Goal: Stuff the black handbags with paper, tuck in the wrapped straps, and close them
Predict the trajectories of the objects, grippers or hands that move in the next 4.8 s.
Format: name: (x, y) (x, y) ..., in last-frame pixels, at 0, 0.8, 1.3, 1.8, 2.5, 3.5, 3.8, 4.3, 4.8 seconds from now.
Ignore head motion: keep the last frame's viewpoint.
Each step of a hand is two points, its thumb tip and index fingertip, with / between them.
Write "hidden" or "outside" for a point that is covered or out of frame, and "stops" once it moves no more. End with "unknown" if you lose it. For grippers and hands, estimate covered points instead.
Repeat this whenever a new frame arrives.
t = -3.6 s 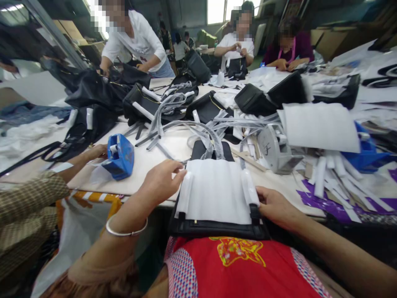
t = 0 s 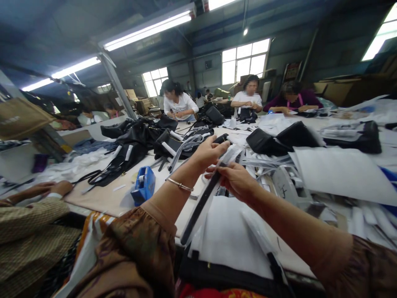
plastic-wrapped shoulder strap: (217, 174) (227, 172) (228, 165) (233, 172) (232, 175) (230, 175) (231, 180) (236, 180) (233, 183)
left hand: (231, 144)/(224, 140) (234, 161)/(232, 168) (238, 178)/(238, 183) (236, 180)/(227, 183) (227, 183)/(229, 190) (230, 195)/(234, 200) (236, 209)/(239, 212) (235, 198)/(234, 206) (238, 211)/(235, 216)
right hand: (214, 170)/(212, 165) (229, 189)/(229, 193) (237, 181)/(238, 189) (239, 189)/(236, 194) (237, 187)/(241, 195) (233, 203)/(238, 211) (236, 195)/(246, 201) (235, 207)/(236, 212) (234, 198)/(245, 208)

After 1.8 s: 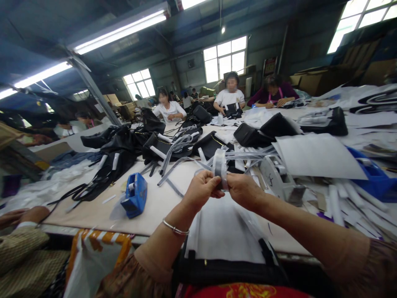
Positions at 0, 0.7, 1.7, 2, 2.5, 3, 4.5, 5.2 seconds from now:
plastic-wrapped shoulder strap: (220, 168) (220, 171) (217, 171) (218, 177) (223, 176) (220, 179) stops
left hand: (222, 176)/(216, 179) (216, 179)/(218, 186) (219, 191)/(223, 194) (225, 203)/(229, 205) (223, 193)/(223, 201) (227, 205)/(225, 211) (225, 193)/(225, 198) (222, 186)/(220, 193)
right hand: (227, 184)/(225, 189) (225, 181)/(229, 190) (222, 198)/(227, 205) (223, 190)/(234, 194) (224, 202)/(226, 207) (222, 193)/(233, 201) (228, 196)/(231, 204) (226, 199)/(232, 203)

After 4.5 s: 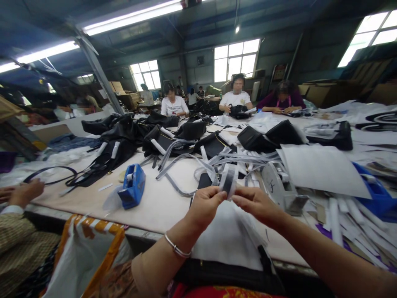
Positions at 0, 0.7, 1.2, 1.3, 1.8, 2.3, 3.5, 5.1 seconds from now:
plastic-wrapped shoulder strap: (228, 180) (224, 182) (226, 184) (225, 184) (226, 190) (226, 189) (227, 195) (239, 218)
left hand: (229, 194)/(228, 200) (227, 187)/(222, 194) (227, 182)/(221, 192) (229, 182)/(220, 188) (231, 200)/(228, 204) (231, 187)/(225, 198) (227, 192)/(233, 202) (237, 220)/(237, 233)
right hand: (232, 198)/(234, 206) (228, 200)/(234, 205) (225, 193)/(233, 199) (226, 194)/(229, 198) (228, 183)/(236, 189) (229, 194)/(231, 201) (230, 201)/(232, 206) (240, 232)/(249, 243)

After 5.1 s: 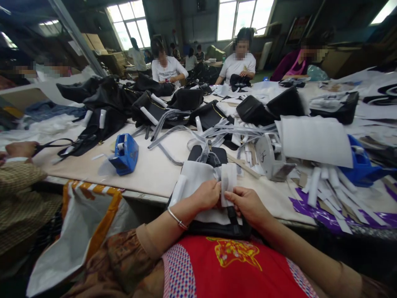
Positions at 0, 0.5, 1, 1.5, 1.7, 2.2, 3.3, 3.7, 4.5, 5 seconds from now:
brown cardboard strip: hidden hidden hidden hidden hidden hidden hidden hidden (260, 198) (267, 187)
left hand: (224, 184)/(222, 194) (225, 187)/(222, 194) (225, 187)/(225, 194) (227, 189)/(226, 194) (228, 194)/(224, 198) (225, 193)/(223, 200) stops
right hand: (225, 193)/(232, 202) (222, 193)/(224, 204) (224, 197)/(225, 205) (221, 181)/(222, 179) (223, 178)/(223, 177) (242, 165)/(243, 165) (232, 159)/(230, 161) (253, 160)/(251, 162) (248, 174)/(250, 174) (253, 172)/(256, 173)

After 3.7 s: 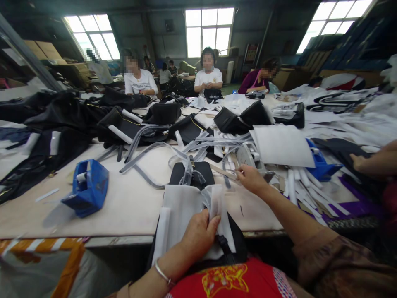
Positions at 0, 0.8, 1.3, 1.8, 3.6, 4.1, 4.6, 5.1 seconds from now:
brown cardboard strip: hidden (251, 212) (257, 201) (254, 198) (220, 218) (224, 225) (229, 235) (225, 230)
right hand: (238, 173)/(237, 175) (236, 188)/(237, 187) (241, 188)/(243, 187) (240, 189)/(239, 185) (220, 208)/(221, 215) unknown

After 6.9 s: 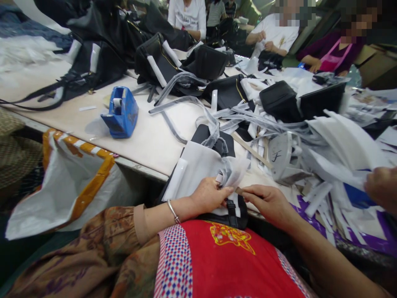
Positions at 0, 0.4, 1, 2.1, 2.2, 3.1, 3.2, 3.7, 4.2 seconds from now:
plastic-wrapped shoulder strap: (228, 174) (229, 175) (224, 179) (222, 180) (222, 181) (225, 176) (226, 175) (232, 173) (231, 171)
brown cardboard strip: (239, 191) (236, 190) (221, 181) hidden hidden (223, 186) (224, 185) (227, 185) (227, 183)
left hand: (233, 190)/(228, 199) (232, 190)/(228, 199) (231, 192)/(227, 196) (232, 189)/(225, 196) (232, 190)/(226, 196) (228, 192)/(226, 197) (229, 193)/(226, 196) (234, 189)/(229, 194) (231, 187)/(229, 191)
right hand: (243, 197)/(239, 201) (245, 200)/(234, 198) (224, 182)/(223, 187) (222, 180)/(221, 182) (221, 181)/(224, 183) (236, 192)/(222, 189) (236, 193)/(224, 188) (258, 190)/(251, 177) (310, 162)/(303, 167)

